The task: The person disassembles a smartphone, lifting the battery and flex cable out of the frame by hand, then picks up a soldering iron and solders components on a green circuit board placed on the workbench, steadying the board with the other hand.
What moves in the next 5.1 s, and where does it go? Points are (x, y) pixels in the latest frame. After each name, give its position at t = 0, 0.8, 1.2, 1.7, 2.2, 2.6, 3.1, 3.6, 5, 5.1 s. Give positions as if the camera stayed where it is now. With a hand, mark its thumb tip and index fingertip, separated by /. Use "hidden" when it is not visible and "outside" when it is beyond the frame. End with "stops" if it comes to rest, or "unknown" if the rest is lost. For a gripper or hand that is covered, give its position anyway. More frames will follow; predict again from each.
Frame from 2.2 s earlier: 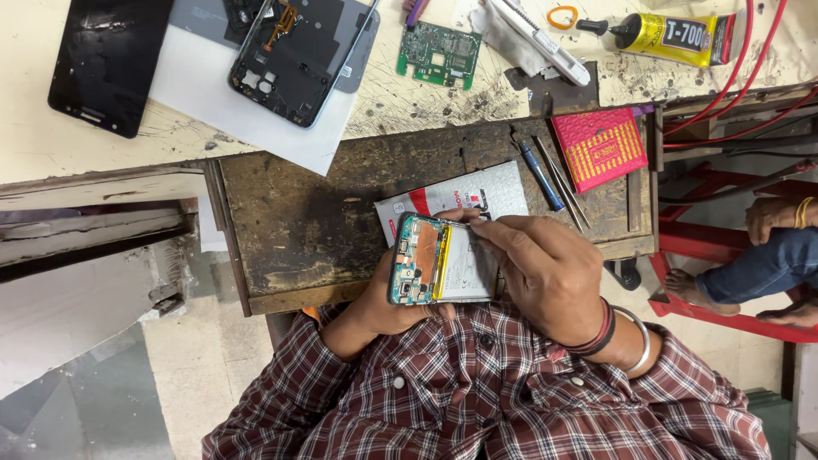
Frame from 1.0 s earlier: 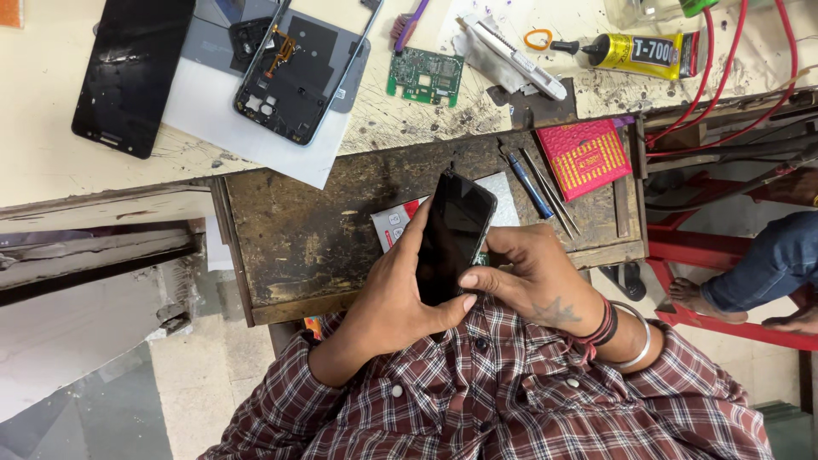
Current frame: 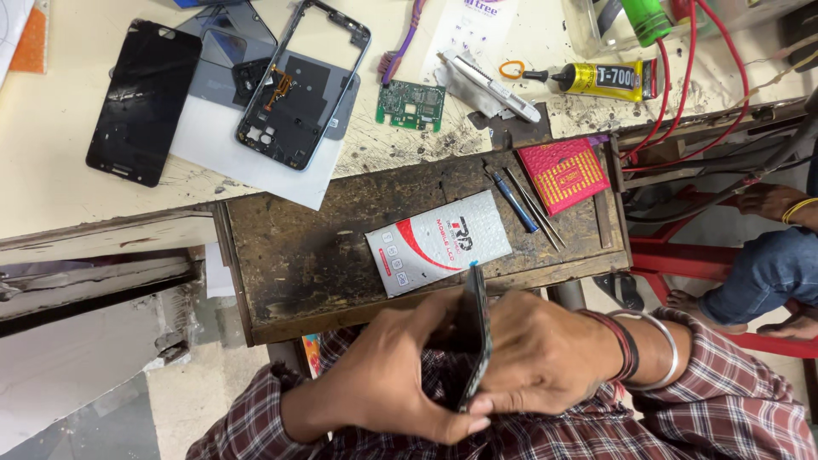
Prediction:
smartphone chassis with circuit board: (476, 335) (481, 367) (480, 349) (482, 349) (360, 305) (384, 264) (413, 255) (444, 209) (450, 225) (451, 226)
silver phone battery with yellow edges: hidden hidden hidden hidden (503, 307) (474, 251) (453, 233) stops
silver-backed display panel with orange flex cable: (465, 339) (465, 370) (465, 352) (466, 352) hidden hidden hidden hidden hidden hidden
left hand: (475, 426)/(471, 296) (471, 451)/(478, 319) (464, 423)/(474, 308) (466, 426)/(476, 305) (336, 325)/(404, 250) (335, 259)/(433, 222) (373, 214)/(457, 219) (311, 206)/(416, 209) (396, 192)/(471, 181) (397, 190)/(475, 183)
right hand: (481, 408)/(514, 393) (485, 435)/(524, 405) (496, 396)/(526, 381) (485, 409)/(532, 381) (564, 308)/(598, 306) (526, 245)/(544, 266) (517, 220)/(527, 215) (533, 214)/(530, 194) (460, 216)/(458, 207) (457, 214)/(458, 204)

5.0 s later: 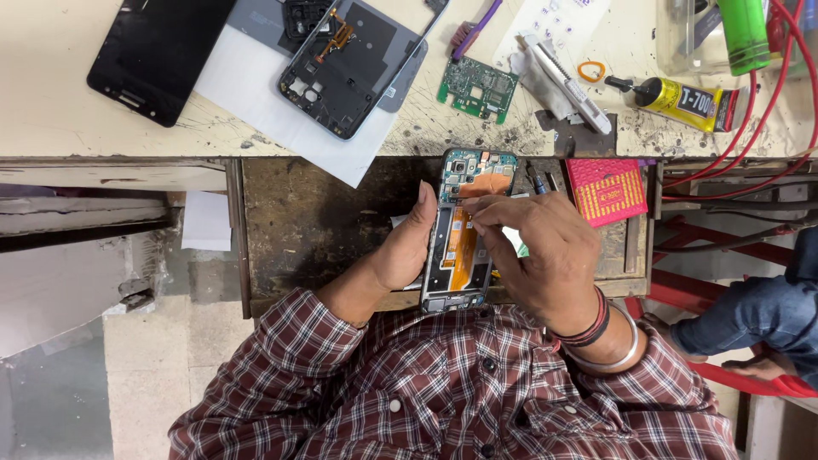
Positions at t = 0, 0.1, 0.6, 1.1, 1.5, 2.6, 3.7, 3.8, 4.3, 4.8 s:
smartphone chassis with circuit board: (465, 231) (465, 232) (467, 233) (467, 234) (462, 235) (457, 226) (460, 222) (462, 223) (464, 228) (453, 218)
left hand: (418, 188)/(492, 188) (419, 185)/(495, 191) (423, 185)/(502, 185) (425, 193)/(492, 200) (416, 193)/(488, 208) (406, 189)/(478, 193) (411, 189)/(480, 191) (413, 187)/(481, 191) (417, 196)/(483, 204) (401, 185)/(479, 191)
right hand: (484, 225)/(489, 216) (482, 223)/(489, 214) (484, 222)/(490, 211) (474, 219)/(477, 205) (467, 216)/(464, 201) (465, 212)/(455, 199) (463, 208)/(462, 195) (464, 209)/(461, 197) (468, 203)/(461, 190) (474, 240)/(451, 231)

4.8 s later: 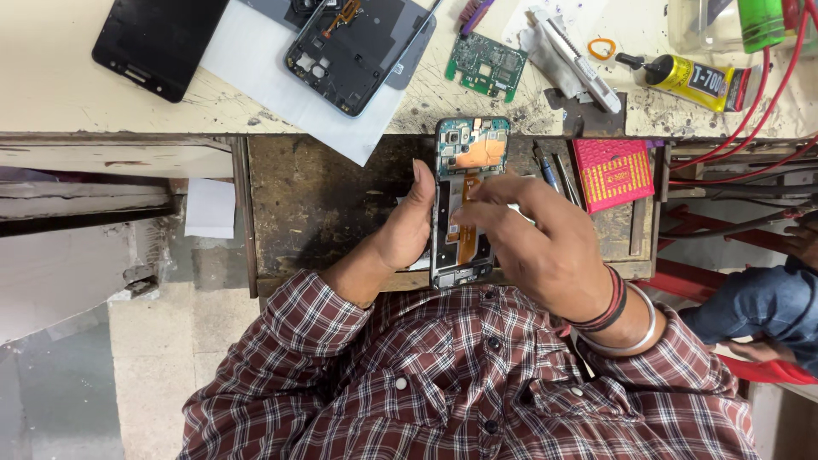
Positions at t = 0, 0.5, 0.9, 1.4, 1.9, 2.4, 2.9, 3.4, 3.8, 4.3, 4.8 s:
smartphone chassis with circuit board: (465, 202) (453, 182) (449, 181) (459, 182) (481, 180) (480, 183) (477, 199) (472, 211) (471, 217) (467, 223) (463, 228)
left hand: (414, 168)/(491, 175) (397, 163)/(484, 138) (399, 186)/(478, 138) (451, 206)/(473, 125) (491, 242)/(472, 115) (474, 234)/(447, 105) (462, 237)/(447, 136) (455, 236)/(443, 153) (453, 234)/(448, 158) (446, 239)/(447, 168) (437, 242)/(441, 179)
right hand: (487, 222)/(466, 213) (497, 274)/(476, 250) (438, 276)/(467, 221) (463, 262)/(480, 221) (492, 267)/(500, 225) (485, 271)/(500, 228) (483, 280)/(512, 223) (481, 285)/(512, 223) (477, 289)/(507, 216) (477, 295)/(507, 221) (475, 299)/(504, 228)

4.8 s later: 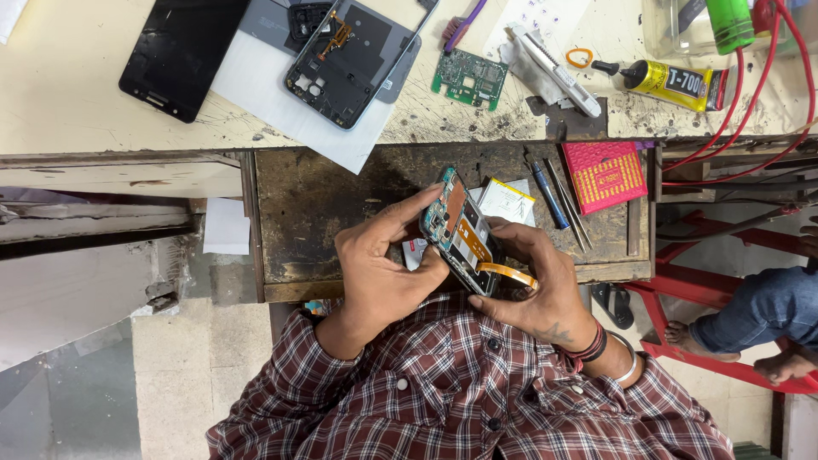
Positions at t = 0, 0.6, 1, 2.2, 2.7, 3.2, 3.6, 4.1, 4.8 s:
smartphone chassis with circuit board: (459, 233) (457, 238) (455, 238) (457, 257) (472, 266) (479, 282) (484, 286) (490, 290) (521, 281)
silver-backed display panel with orange flex cable: hidden hidden hidden hidden hidden hidden hidden (469, 273) (482, 263)
left hand: (433, 246)/(433, 185) (421, 250)/(428, 196) (417, 250)/(424, 183) (434, 265)/(429, 181) (451, 276)/(457, 209) (455, 285)/(471, 228) (468, 283)/(482, 234) (472, 268)/(484, 244) (479, 248)/(488, 224)
right hand: (475, 302)/(499, 231) (475, 305)/(497, 237) (475, 306)/(495, 240) (482, 317)/(494, 255) (483, 336)/(489, 242) (480, 330)/(461, 270) (483, 334)/(470, 282) (490, 337)/(481, 299) (523, 341)/(503, 292)

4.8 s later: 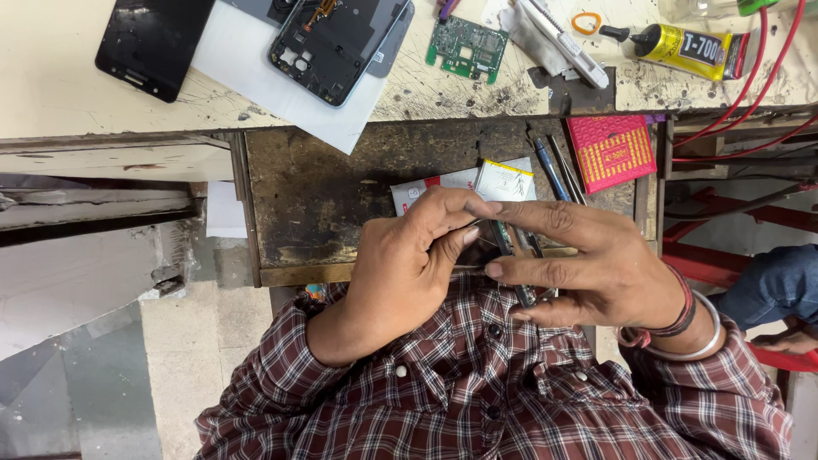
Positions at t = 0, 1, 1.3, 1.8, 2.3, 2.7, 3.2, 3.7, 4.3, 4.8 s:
smartphone chassis with circuit board: (514, 259) (593, 258) (642, 252) (656, 252) (727, 233) (609, 193) (567, 156) stops
silver-backed display panel with orange flex cable: (476, 243) (432, 202) (422, 201) (417, 208) (377, 188) (372, 188) (407, 190) (457, 199) (472, 203) (473, 204)
left hand: (472, 227)/(481, 202) (372, 162)/(361, 141) (340, 170)/(327, 155) (331, 179)/(316, 165) (292, 170)/(280, 159) (284, 178)/(271, 168) (325, 184)/(314, 171) (386, 197)/(372, 168) (452, 238)/(404, 160) (437, 222)/(406, 166)
right hand: (518, 323)/(497, 272) (612, 324)/(662, 263) (774, 266)/(767, 204) (785, 311)/outside outside (645, 241)/(694, 212) (591, 204)/(630, 178) (507, 210)/(519, 195) (501, 214)/(530, 193) (502, 217)/(532, 195)

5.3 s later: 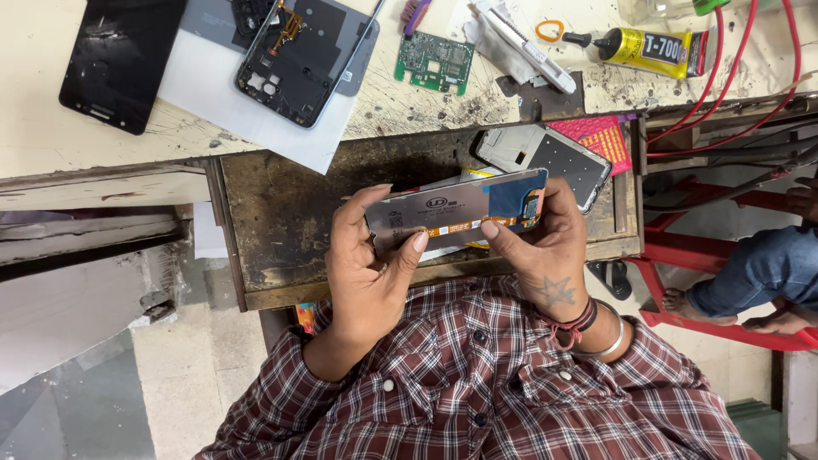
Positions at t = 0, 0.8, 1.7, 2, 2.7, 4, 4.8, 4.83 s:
silver-backed display panel with orange flex cable: (455, 213) (460, 208) (466, 211) (470, 210) (479, 205) (678, 168) outside outside
left hand: (421, 236)/(384, 186) (422, 234)/(387, 184) (429, 236)/(394, 183) (433, 235)/(397, 182) (446, 238)/(414, 192) (366, 242)/(336, 204) (364, 208)/(354, 188) (365, 208)/(354, 188)
right hand: (488, 222)/(515, 196) (496, 220)/(521, 194) (502, 219)/(521, 196) (501, 222)/(521, 192) (495, 223)/(498, 203) (691, 182)/(680, 159) (800, 194)/outside (809, 194)/outside

